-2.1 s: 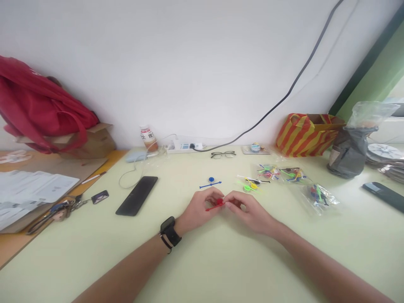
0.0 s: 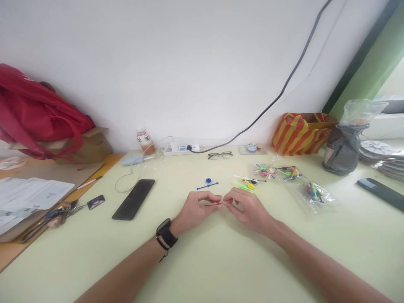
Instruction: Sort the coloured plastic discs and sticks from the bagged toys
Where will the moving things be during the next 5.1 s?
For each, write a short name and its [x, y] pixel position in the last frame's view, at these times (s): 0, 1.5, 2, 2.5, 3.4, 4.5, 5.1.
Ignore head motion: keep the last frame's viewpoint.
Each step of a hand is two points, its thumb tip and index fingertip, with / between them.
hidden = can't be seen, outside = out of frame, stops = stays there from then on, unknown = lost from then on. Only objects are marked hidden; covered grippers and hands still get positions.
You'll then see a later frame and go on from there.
red plastic disc: [219, 203] [229, 192] [227, 207] [242, 192] hidden hidden hidden
red plastic arrow stick: [223, 202] [225, 190] [222, 206] [239, 189] hidden hidden [238, 185]
blue plastic disc: [208, 180] [208, 180] [208, 180] [208, 180] hidden [216, 197] [217, 199]
blue plastic arrow stick: [208, 186] [208, 186] [210, 192] [212, 193] [224, 186] [222, 197] [224, 202]
left hand: [223, 206]/[222, 203] [208, 195]/[212, 187] [209, 195]/[213, 195] [210, 193]/[212, 195] [216, 201]/[220, 189] [220, 204]/[222, 196] [222, 206]/[223, 198]
right hand: [227, 203]/[226, 206] [232, 197]/[228, 200] [228, 208]/[228, 213] [241, 191]/[236, 190] [235, 194]/[229, 192] [229, 197]/[224, 191] [223, 201]/[223, 204]

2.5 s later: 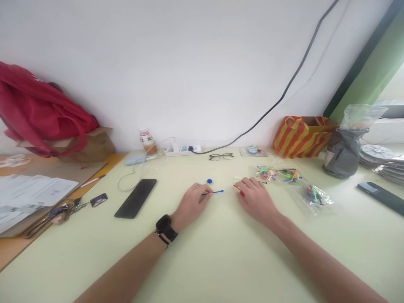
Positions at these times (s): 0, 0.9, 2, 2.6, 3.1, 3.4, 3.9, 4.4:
blue plastic disc: [209, 181] hidden [217, 198] [218, 199] [221, 200] [222, 200] [221, 199] [219, 203]
blue plastic arrow stick: [213, 193] [225, 186] [223, 196] [225, 201] [222, 203] [223, 199] [225, 198] [223, 201]
left hand: [211, 194]/[213, 195] [216, 201]/[220, 190] [220, 204]/[222, 196] [222, 206]/[223, 199] [213, 217]/[227, 198] [221, 213]/[227, 198] [224, 204]/[226, 199] [221, 207]/[222, 205]
right hand: [241, 193]/[236, 191] [235, 195]/[229, 192] [229, 198]/[224, 192] [223, 201]/[224, 204] [224, 201]/[226, 201] [225, 197]/[226, 201] [225, 199]/[228, 198] [223, 201]/[226, 203]

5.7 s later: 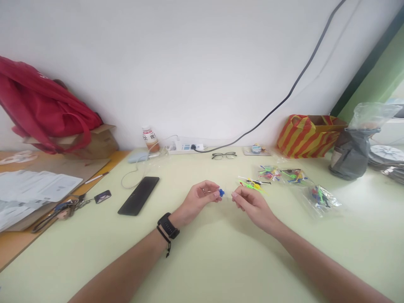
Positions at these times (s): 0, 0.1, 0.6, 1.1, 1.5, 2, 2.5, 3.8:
red plastic disc: hidden hidden [246, 192] [246, 192] [246, 192] [246, 192] [246, 192] [236, 205]
red plastic arrow stick: [248, 193] [248, 193] [248, 193] [248, 193] [248, 193] [248, 193] [248, 193] [237, 205]
blue plastic disc: [221, 193] [220, 190] [205, 174] [204, 176] [207, 182] [227, 203] [218, 208] hidden
blue plastic arrow stick: [222, 194] [220, 190] [206, 175] [206, 177] [209, 183] [226, 201] [217, 208] [222, 202]
green plastic spinner: [249, 186] [249, 186] [249, 186] [249, 186] [249, 186] [249, 186] [249, 186] [226, 200]
left hand: [221, 194]/[220, 190] [219, 192]/[218, 187] [203, 177]/[204, 172] [202, 175]/[202, 174] [208, 177]/[212, 180] [229, 204]/[228, 210] [209, 185]/[209, 186] [229, 222]/[227, 185]
right hand: [232, 193]/[238, 205] [234, 192]/[237, 204] [230, 248]/[233, 230] [229, 223]/[238, 227] [227, 217]/[229, 217] [227, 207]/[234, 215] [223, 214]/[230, 221] [230, 207]/[221, 201]

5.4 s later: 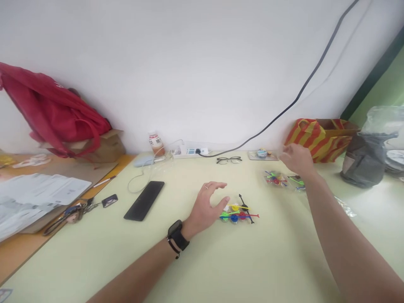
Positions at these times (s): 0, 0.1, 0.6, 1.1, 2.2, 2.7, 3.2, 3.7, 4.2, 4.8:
clear plastic bag: hidden [279, 151] [239, 177] [226, 177] [226, 168] [230, 168] [225, 169] [227, 167] [226, 169] [228, 166]
left hand: [229, 201]/[229, 189] [231, 192]/[231, 180] [238, 169]/[235, 170] [223, 159]/[222, 165] [211, 157]/[214, 160] [216, 168]/[215, 172] [217, 162]/[217, 168] [215, 158]/[216, 163] [222, 161]/[222, 167] [238, 192]/[243, 155]

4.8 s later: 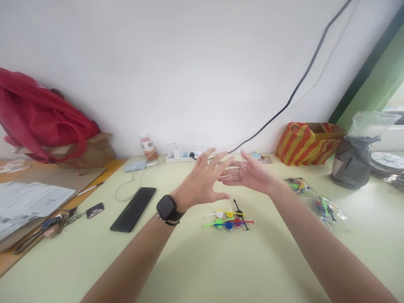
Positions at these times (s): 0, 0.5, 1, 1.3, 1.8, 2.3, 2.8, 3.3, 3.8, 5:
yellow plastic spinner: [229, 214] [229, 214] [229, 214] [229, 214] [229, 214] [229, 214] [229, 214] [233, 206] [240, 161] [234, 166]
black plastic spinner: [239, 214] [239, 214] [239, 214] [240, 211] [244, 161] [215, 182] [201, 188] [200, 189] [201, 190] [206, 190]
clear plastic bag: [221, 173] [219, 172] [207, 180] [207, 180] [212, 179] [214, 180] [209, 181] [209, 181] [212, 181] [217, 180]
left hand: [232, 198]/[236, 160] [220, 189]/[223, 158] [214, 186]/[213, 165] [213, 185]/[214, 168] [211, 188]/[220, 174] [214, 187]/[223, 173] [210, 182]/[219, 172] [210, 181]/[218, 173] [211, 181]/[220, 174] [215, 187]/[226, 175]
right hand: [239, 150]/[222, 165] [239, 151]/[231, 162] [229, 190]/[235, 195] [236, 204]/[238, 204] [250, 158]/[251, 158] [238, 166]/[237, 168] [229, 193]/[231, 196] [228, 199]/[228, 201] [247, 154]/[247, 157] [243, 161]/[239, 163]

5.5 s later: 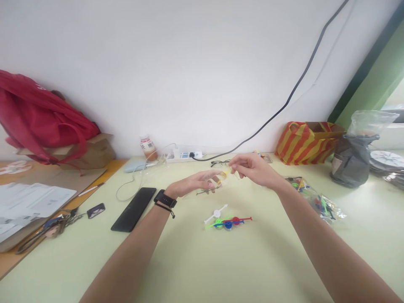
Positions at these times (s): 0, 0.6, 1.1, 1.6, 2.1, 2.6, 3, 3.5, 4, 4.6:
green plastic spinner: [218, 223] [218, 223] [218, 223] [218, 223] [218, 223] [218, 223] [218, 223] [218, 223] [218, 223] [220, 199]
yellow plastic spinner: [224, 174] [214, 183] [202, 178] [201, 177] [202, 175] [208, 176] [208, 175] [205, 171] stops
black plastic spinner: [206, 189] [205, 187] [200, 183] [201, 182] [199, 182] [202, 181] hidden hidden hidden hidden
white plastic spinner: [217, 213] [217, 213] [217, 213] [217, 213] [220, 182] [234, 157] [230, 167] [218, 183] [215, 183] [211, 184]
clear plastic bag: [217, 180] [214, 180] [203, 174] [204, 171] [209, 175] [215, 177] [216, 178] [215, 177] [212, 177] [209, 179]
left hand: [216, 186]/[227, 174] [213, 176]/[225, 171] [204, 166]/[210, 173] [207, 170]/[203, 169] [213, 180]/[211, 175] [218, 185]/[218, 178] [218, 184]/[218, 177] [216, 180]/[216, 174] stops
right hand: [233, 168]/[230, 169] [231, 179]/[229, 179] [231, 185]/[241, 182] [228, 218]/[228, 214] [231, 180]/[228, 182] [245, 156]/[242, 156] [243, 169]/[239, 170] [239, 166]/[238, 169] [233, 187]/[237, 190] [228, 193]/[227, 195]

